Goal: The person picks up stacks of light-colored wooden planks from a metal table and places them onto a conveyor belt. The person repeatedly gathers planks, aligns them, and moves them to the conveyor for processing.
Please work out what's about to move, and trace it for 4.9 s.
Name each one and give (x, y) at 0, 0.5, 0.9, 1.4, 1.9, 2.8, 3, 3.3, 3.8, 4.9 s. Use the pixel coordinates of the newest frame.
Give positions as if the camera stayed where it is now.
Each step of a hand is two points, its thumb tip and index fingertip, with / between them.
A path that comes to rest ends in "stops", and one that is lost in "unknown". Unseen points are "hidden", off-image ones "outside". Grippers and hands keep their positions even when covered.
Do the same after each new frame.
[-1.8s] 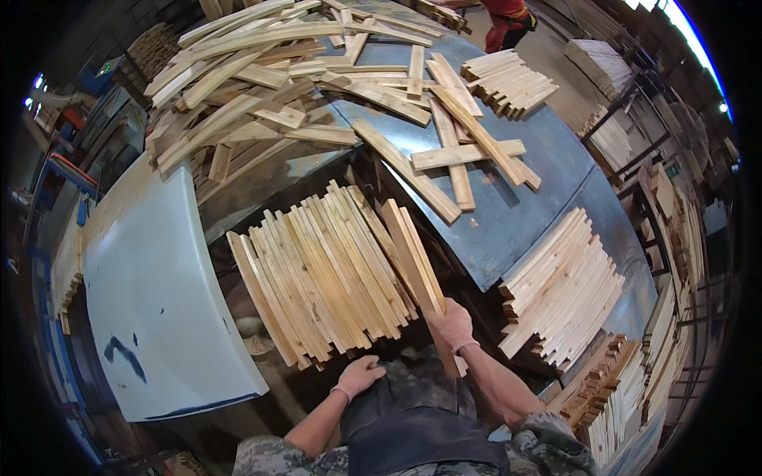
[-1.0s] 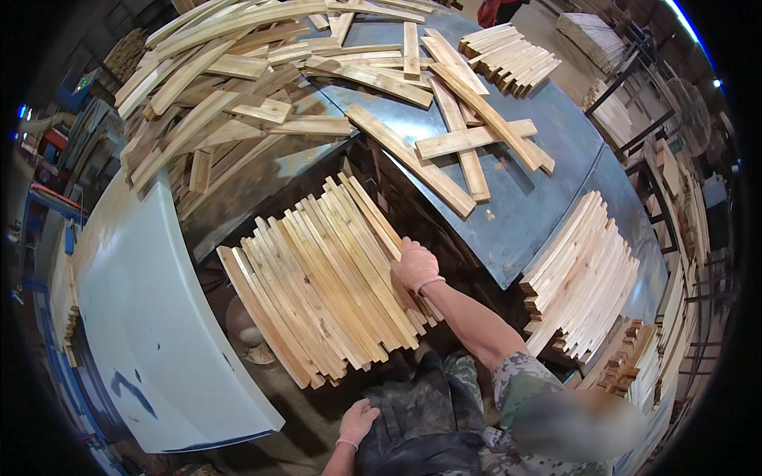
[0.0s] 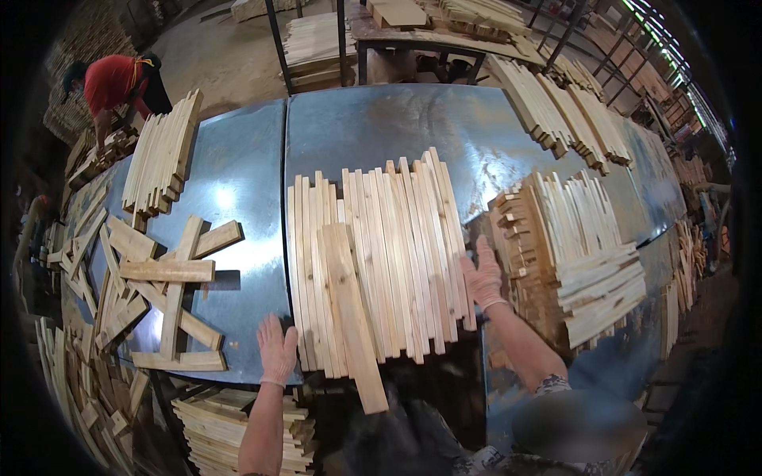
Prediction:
wide stack of pale planks: (383, 262) (375, 259) (381, 268) (324, 321) outside hidden hidden hidden hidden hidden
broad flat wooden plank: (351, 315) (353, 313) (350, 326) (309, 398) outside hidden hidden hidden hidden hidden
left hand: (294, 332)/(271, 316) (309, 300)/(300, 292) (308, 312)/(308, 301) (265, 396)/(262, 375) outside unknown
right hand: (463, 259)/(481, 240) (451, 255)/(451, 246) (453, 269)/(446, 262) (424, 295)/(410, 280) (308, 449)/(281, 421) outside unknown

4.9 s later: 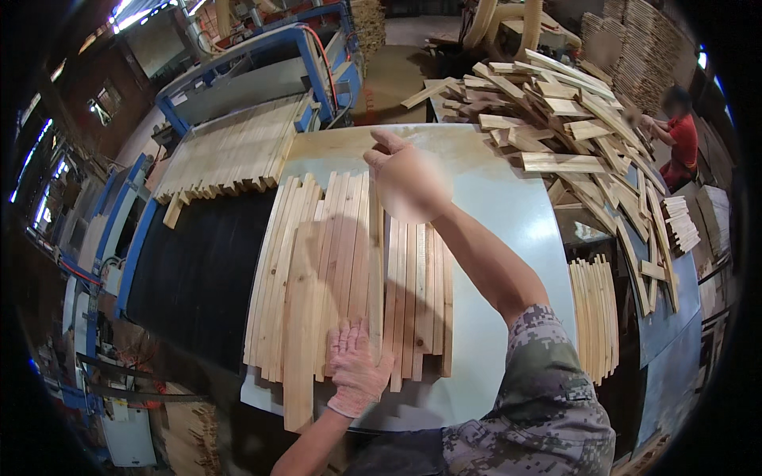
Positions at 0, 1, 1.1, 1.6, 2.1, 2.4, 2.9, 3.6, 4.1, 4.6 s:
splintered wooden plank: (376, 256) (444, 299) (445, 300) (438, 308) (435, 320) (438, 336) (473, 384) (573, 469) hidden hidden
thin wood splinter: hidden hidden hidden (450, 245) (439, 245) (457, 258) (497, 438) hidden hidden hidden
left hand: (394, 358)/(362, 322) (375, 401)/(368, 358) (375, 404)/(369, 360) (382, 410)/(381, 377) (389, 417)/(390, 381) (393, 424)/(400, 391) (403, 435)/(426, 410) outside/(519, 473) outside (592, 443)/(593, 436)
right hand: (372, 156)/(374, 134) (488, 180)/(474, 153) (489, 186)/(474, 159) (486, 192)/(473, 164) (481, 219)/(480, 187) (501, 250)/(504, 222) (529, 420)/(533, 396) (532, 473)/(534, 456) outside unknown

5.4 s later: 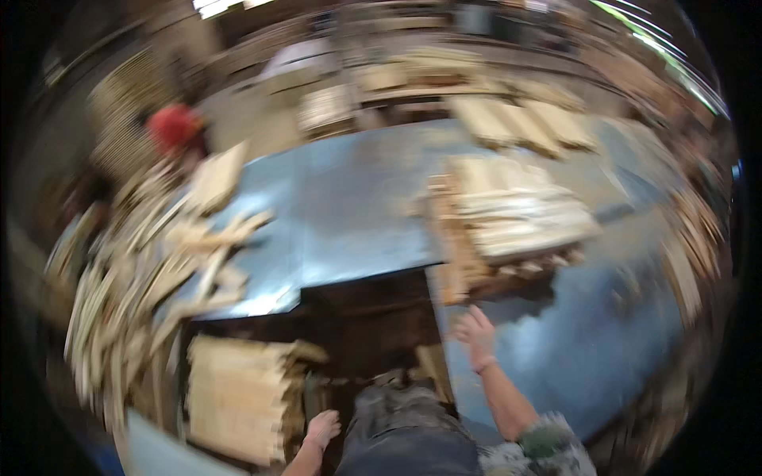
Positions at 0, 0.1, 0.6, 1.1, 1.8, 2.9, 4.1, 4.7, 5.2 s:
left hand: (332, 414)/(334, 415) (343, 437)/(347, 440) outside unknown
right hand: (465, 313)/(469, 309) (448, 351)/(456, 353) (348, 412)/(357, 411) outside outside unknown

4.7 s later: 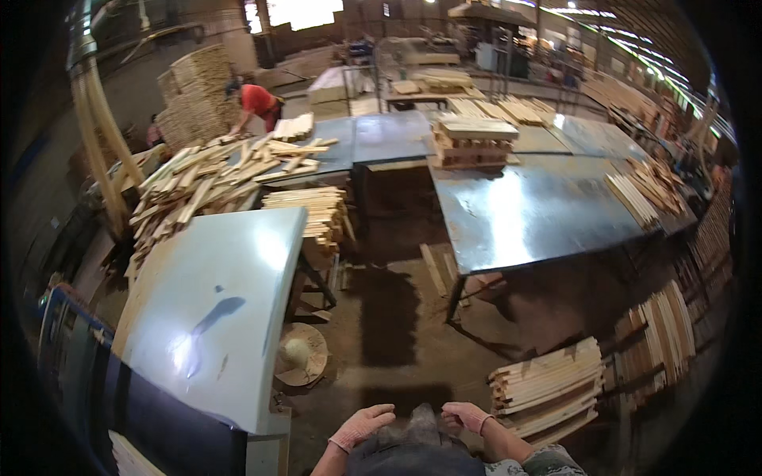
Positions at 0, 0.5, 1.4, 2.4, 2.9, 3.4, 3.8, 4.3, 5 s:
left hand: (391, 415)/(390, 409) (380, 354)/(379, 353) (402, 261)/(396, 266) (360, 188)/(356, 196) (354, 157)/(353, 165) (307, 150)/(303, 155) (288, 146)/(278, 149) (283, 143)/(274, 147) (296, 142)/(291, 146)
right hand: (442, 407)/(443, 411) (446, 398)/(446, 395) (450, 275)/(452, 284) (405, 191)/(406, 195) (376, 158)/(379, 165) (354, 151)/(357, 157) (334, 144)/(337, 149) (310, 139)/(315, 138) (319, 132)/(326, 133)

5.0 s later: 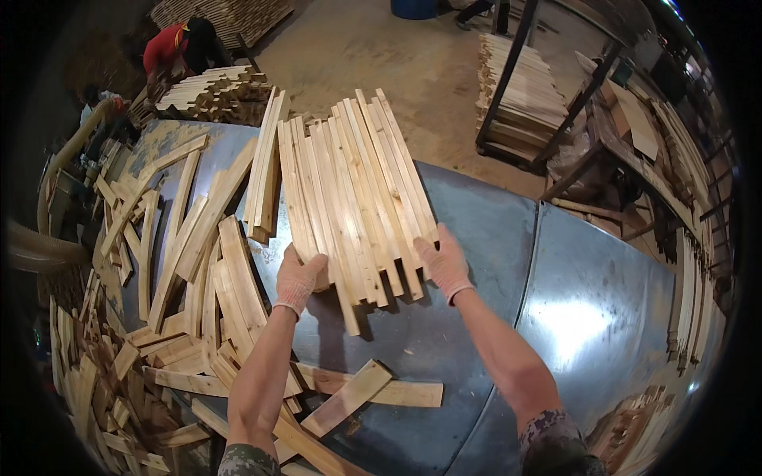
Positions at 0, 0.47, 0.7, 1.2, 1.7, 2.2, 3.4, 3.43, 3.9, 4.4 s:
narrow stack of pale planks: (355, 202) (477, 263) (528, 334) (539, 407) (536, 429) outside hidden hidden hidden hidden
left hand: (324, 259)/(307, 247) (469, 355)/(447, 332) (502, 420)/(481, 394) (490, 437)/(465, 413) (506, 452)/(484, 432) outside unknown
right hand: (417, 241)/(443, 225) (554, 291)/(551, 299) (577, 372)/(570, 379) (569, 418)/(584, 402) (564, 431)/(562, 420) outside unknown

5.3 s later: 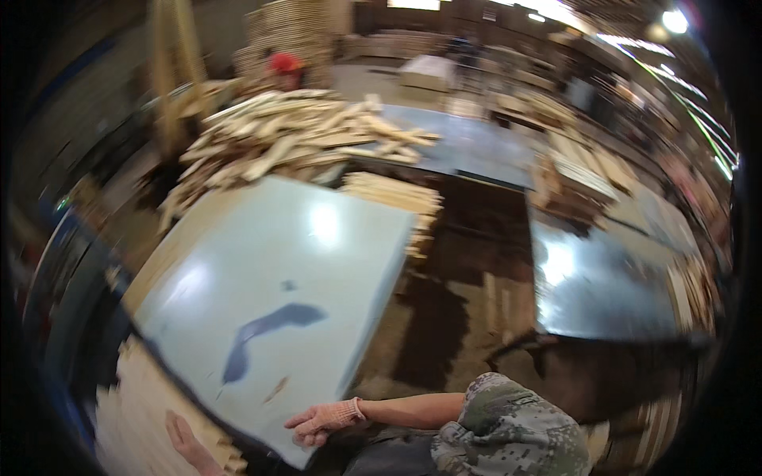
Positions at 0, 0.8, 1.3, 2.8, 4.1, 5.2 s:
left hand: (186, 421)/(176, 413) (478, 360)/(473, 358) (494, 399)/(489, 397) unknown
right hand: (299, 430)/(288, 428) (483, 430)/(479, 440) (470, 467)/(460, 471) outside outside unknown

